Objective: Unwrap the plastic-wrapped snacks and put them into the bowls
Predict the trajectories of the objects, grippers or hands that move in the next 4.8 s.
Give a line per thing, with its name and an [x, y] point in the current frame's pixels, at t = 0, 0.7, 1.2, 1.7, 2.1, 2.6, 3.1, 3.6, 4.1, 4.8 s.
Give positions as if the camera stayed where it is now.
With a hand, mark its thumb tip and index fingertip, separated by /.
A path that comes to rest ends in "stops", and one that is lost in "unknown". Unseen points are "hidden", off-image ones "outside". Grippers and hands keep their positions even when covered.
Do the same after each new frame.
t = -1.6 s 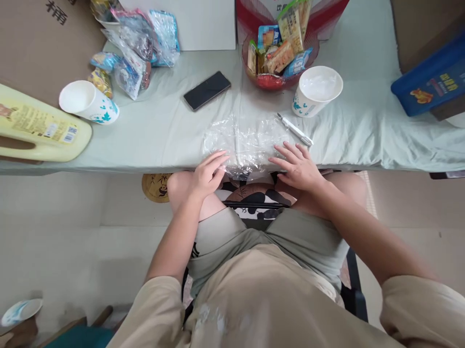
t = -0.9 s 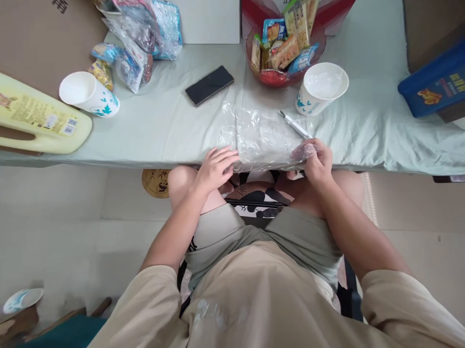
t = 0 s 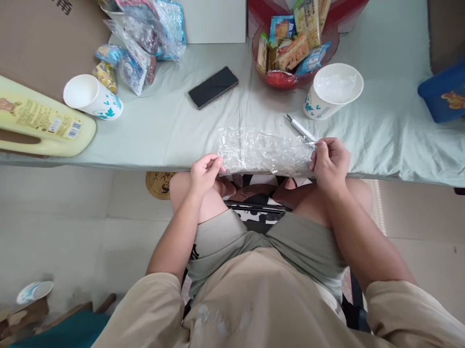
clear plastic wrap: [265, 152] [255, 158] [253, 161] [255, 162] [235, 167] [254, 156] [248, 148] [251, 159] [253, 177] [251, 169]
left hand: [223, 159]/[221, 160] [212, 152]/[213, 158] [225, 154]/[221, 141] [227, 146]/[223, 138] [219, 149]/[215, 133] [245, 164]/[248, 161] [232, 156]/[231, 151] [239, 164]/[241, 160] [240, 182]/[245, 165] [240, 164]/[242, 158]
right hand: [318, 138]/[315, 148] [294, 159]/[291, 143] [293, 170]/[281, 152] [284, 168]/[283, 146] [246, 169]/[246, 165] [262, 154]/[267, 153] [264, 165]/[262, 146] [264, 165]/[260, 165] [266, 164]/[267, 167] [259, 165]/[265, 172]

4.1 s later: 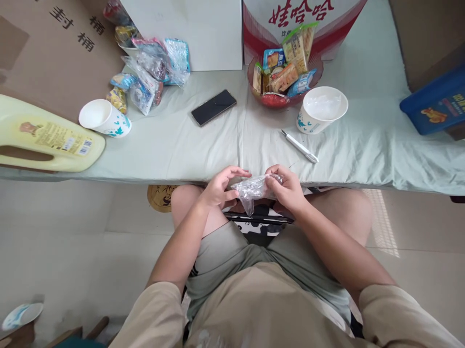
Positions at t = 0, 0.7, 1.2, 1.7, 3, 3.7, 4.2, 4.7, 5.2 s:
clear plastic wrap: [252, 189] [250, 182] [252, 185] [252, 182] [249, 189] [336, 95] [318, 106] hidden hidden
left hand: [240, 195]/[245, 177] [239, 178]/[242, 171] [237, 179]/[238, 170] [236, 184]/[235, 175] [242, 188]/[244, 168] [232, 180]/[239, 172] stops
right hand: [263, 177]/[265, 179] [257, 177]/[264, 184] [274, 173]/[267, 180] [261, 180]/[264, 166] [248, 194]/[253, 186] [345, 106]/[347, 102] [320, 105]/[323, 106] [307, 109]/[310, 113] [313, 100]/[319, 109]

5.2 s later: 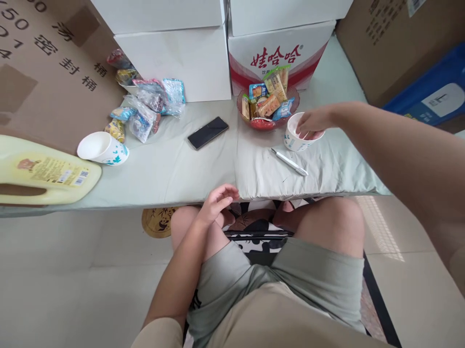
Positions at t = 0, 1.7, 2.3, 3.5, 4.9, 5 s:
clear plastic wrap: [140, 123] hidden [176, 167] [237, 165] [243, 163] [242, 163]
blue and white snack packet: [139, 126] hidden [176, 167] [237, 165] [243, 164] [241, 164]
silver utility knife: [289, 162] [289, 162] [289, 162] [288, 160] [282, 163] [275, 169]
right hand: [297, 123]/[303, 129] [265, 183]/[273, 188] [268, 179]/[273, 185] [292, 165]/[291, 162] [284, 168]/[277, 177] [278, 172]/[270, 182]

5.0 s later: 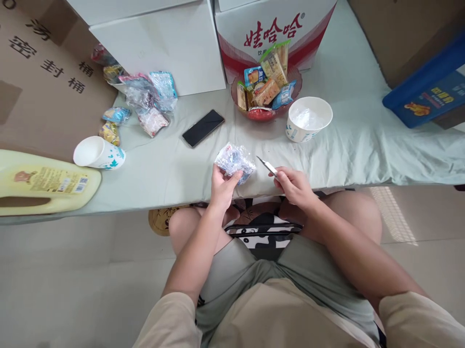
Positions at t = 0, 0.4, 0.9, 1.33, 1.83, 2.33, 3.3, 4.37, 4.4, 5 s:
clear plastic wrap: [236, 162] [246, 164] [244, 164] [232, 161] [230, 163] [234, 168] [252, 171] [254, 172] [254, 172] [247, 184]
blue and white snack packet: [235, 163] [244, 165] [242, 165] [232, 162] [230, 163] [234, 169] [253, 172] [256, 171] [256, 171] [253, 169]
silver utility knife: [272, 169] [278, 172] [262, 174] [263, 177] [287, 157] [286, 153] stops
left hand: [243, 171]/[230, 158] [253, 174]/[238, 162] [247, 171]/[236, 162] [234, 163]/[225, 154] [232, 165]/[215, 153] [233, 170]/[219, 157] unknown
right hand: [277, 170]/[270, 180] [281, 175]/[272, 182] [265, 177]/[271, 191] [266, 179]/[269, 191] [294, 164]/[288, 153] [284, 166]/[281, 159] [272, 176]/[265, 159] [283, 167]/[279, 166] [284, 167]/[280, 167] [278, 179]/[276, 177]

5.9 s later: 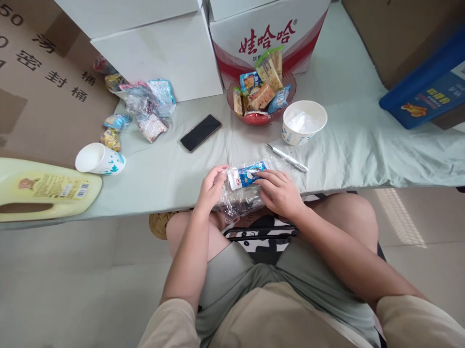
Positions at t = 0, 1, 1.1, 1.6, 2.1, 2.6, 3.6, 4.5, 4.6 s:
clear plastic wrap: [242, 195] [242, 193] [246, 191] [249, 180] [245, 184] [249, 184] [241, 191] [249, 182] [244, 182]
blue and white snack packet: [248, 175] [275, 169] [282, 161] [286, 64] [265, 99] [264, 98] [266, 104] stops
left hand: [225, 172]/[227, 177] [218, 165]/[219, 174] [215, 165]/[217, 174] [215, 163]/[218, 171] [213, 162]/[217, 170] [217, 163]/[221, 171] [221, 173]/[217, 170] [208, 163]/[206, 171] [204, 161]/[204, 170]
right hand: [261, 189]/[253, 184] [271, 176]/[268, 175] [277, 171]/[278, 173] [290, 65]/[290, 64] [266, 91]/[271, 83] [265, 95]/[270, 93] [268, 179]/[264, 174] [284, 165]/[292, 146] [276, 172]/[283, 150]

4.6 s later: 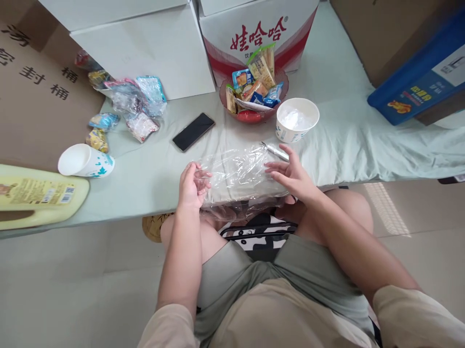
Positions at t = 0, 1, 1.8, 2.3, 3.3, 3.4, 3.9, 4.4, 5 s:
left hand: [198, 160]/[198, 170] [204, 168]/[190, 155] [212, 175]/[209, 166] [209, 173]/[205, 173] [211, 170]/[201, 165] [209, 168]/[199, 165] [204, 170]/[191, 160] [198, 162]/[193, 166] [207, 168]/[200, 162]
right hand: [271, 170]/[277, 148] [274, 169]/[272, 159] [281, 166]/[279, 154] [286, 163]/[285, 163] [274, 169]/[278, 152] [274, 168]/[277, 153] [279, 159]/[279, 151] [272, 170]/[272, 154] [279, 162]/[280, 154]

